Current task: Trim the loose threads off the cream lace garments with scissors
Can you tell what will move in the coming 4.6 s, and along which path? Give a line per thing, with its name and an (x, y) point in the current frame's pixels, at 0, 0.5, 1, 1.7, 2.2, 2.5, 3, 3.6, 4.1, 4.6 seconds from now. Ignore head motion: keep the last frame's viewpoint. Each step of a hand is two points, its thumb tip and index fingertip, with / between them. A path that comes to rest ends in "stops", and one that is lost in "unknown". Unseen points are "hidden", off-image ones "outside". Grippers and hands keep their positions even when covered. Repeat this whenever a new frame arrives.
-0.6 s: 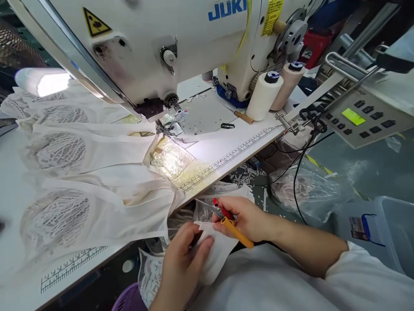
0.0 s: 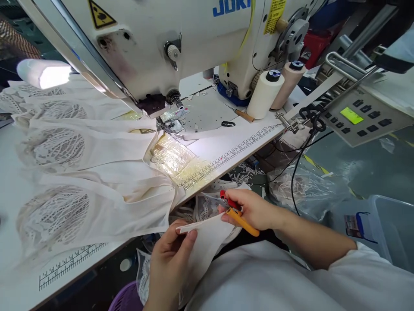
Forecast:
orange and red scissors: (233, 212) (233, 205) (221, 227) (218, 234) (236, 233) (227, 209) (220, 227) (222, 225) (239, 218) (242, 225)
cream lace garment: (204, 246) (200, 249) (203, 249) (192, 264) (191, 284) (201, 259) (200, 265) (192, 266) (191, 273) (197, 268)
left hand: (195, 229)/(192, 233) (186, 242)/(178, 244) (203, 265)/(201, 247) (191, 240)/(198, 243) (185, 266)/(191, 281) (195, 238)/(203, 248) (197, 238)/(208, 250) (181, 243)/(188, 246) (182, 241)/(183, 247) (183, 241)/(191, 256)
right hand: (220, 221)/(227, 215) (218, 219)/(220, 210) (214, 234)/(217, 223) (206, 251)/(212, 234) (213, 269)/(214, 251) (206, 239)/(208, 222) (201, 237)/(210, 229) (200, 244)/(206, 227) (231, 253)/(238, 222) (239, 257)/(247, 229)

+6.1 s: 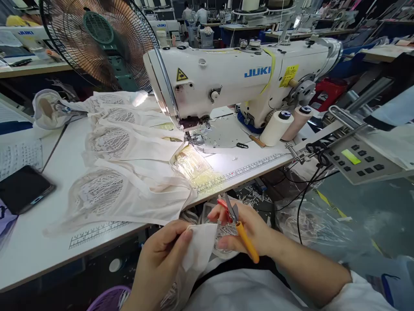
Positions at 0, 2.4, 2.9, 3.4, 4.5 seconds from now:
orange and red scissors: (237, 225) (222, 222) (221, 221) (216, 226) (208, 223)
cream lace garment: (197, 255) (182, 245) (173, 248) (185, 245) (175, 245)
left hand: (194, 229)/(199, 234) (166, 209)/(175, 200) (117, 229)/(127, 217) (168, 229)/(175, 236) (158, 235)/(163, 243)
right hand: (218, 247)/(222, 224) (214, 220)/(215, 222) (205, 225)/(207, 223) (202, 228)/(206, 229) (191, 236)/(193, 229)

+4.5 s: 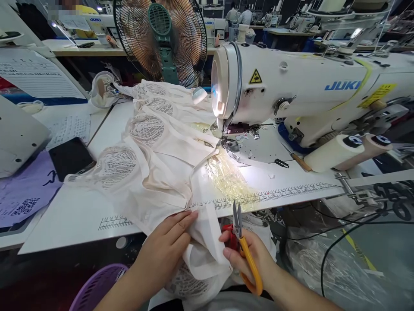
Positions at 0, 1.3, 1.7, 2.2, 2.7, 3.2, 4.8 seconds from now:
cream lace garment: (202, 259) (203, 257) (202, 259) (204, 256) (204, 257) (204, 263) (268, 235)
left hand: (184, 240)/(187, 250) (182, 239)/(187, 249) (182, 239)/(190, 245) (182, 237)/(190, 244) (183, 237)/(188, 247) (182, 247)/(189, 256) (288, 257)/(287, 268)

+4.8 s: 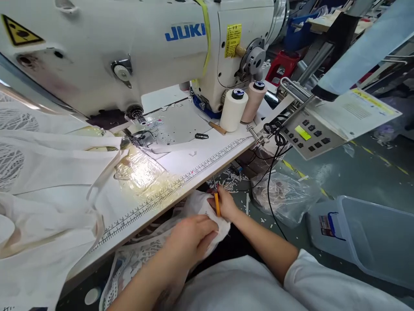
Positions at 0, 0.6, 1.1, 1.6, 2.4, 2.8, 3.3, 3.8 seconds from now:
orange and red scissors: hidden (238, 234) (226, 233) (209, 251) (214, 244) (215, 251) (213, 249) (211, 241)
cream lace garment: (197, 220) (189, 272) (165, 297) (157, 308) (165, 302) (163, 307) outside outside
left hand: (215, 230)/(219, 239) (194, 254)/(201, 269) (172, 256)/(175, 265) (152, 270)/(158, 273) (149, 277)/(137, 268) (154, 271)/(154, 260) (151, 278)/(151, 285) (154, 274)/(146, 266)

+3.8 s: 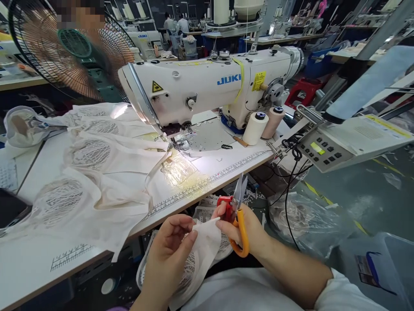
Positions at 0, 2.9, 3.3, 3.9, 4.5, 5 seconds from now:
orange and red scissors: (237, 216) (153, 215) (208, 239) (219, 256) (204, 244) (204, 241)
cream lace garment: (201, 255) (156, 293) hidden hidden hidden hidden
cream lace garment: (84, 207) (84, 234) (142, 297) (188, 275) (178, 307) (176, 308)
left hand: (196, 229)/(191, 223) outside outside (174, 255)/(179, 271) (166, 275)/(155, 298) (163, 277)/(149, 299)
right hand: (216, 227)/(222, 217) (153, 220)/(159, 215) (198, 252)/(201, 245) (214, 290)/(214, 262) (204, 268)/(206, 246) (205, 267)/(206, 243)

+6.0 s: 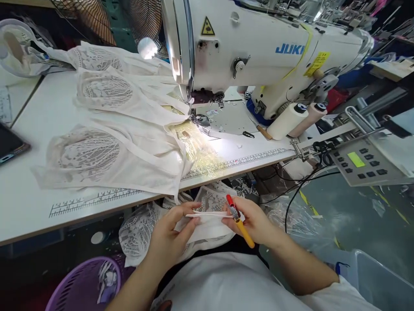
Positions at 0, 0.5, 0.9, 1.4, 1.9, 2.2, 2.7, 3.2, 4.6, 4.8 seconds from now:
orange and red scissors: (238, 220) (246, 222) (245, 218) (262, 211) (254, 211) (264, 214) (264, 207) (254, 204) (247, 233) (237, 251)
cream lace garment: (204, 232) (207, 233) (207, 234) (217, 235) (217, 229) (219, 232) (224, 231) (220, 228) (206, 245) (204, 252)
left hand: (194, 218)/(195, 219) (198, 224)/(196, 234) (194, 220)/(188, 215) (203, 226)/(203, 203) (205, 217)/(207, 219) (210, 225)/(212, 231) (215, 213)/(211, 210) (212, 221)/(215, 208) (205, 210)/(208, 218) (202, 209)/(207, 218)
right hand: (223, 219)/(230, 219) (229, 220)/(234, 221) (226, 220)/(229, 214) (239, 222)/(242, 223) (233, 215)/(238, 219) (245, 218)/(247, 222) (244, 208)/(245, 204) (240, 214)/(246, 214) (219, 242)/(230, 230) (215, 252)/(223, 246)

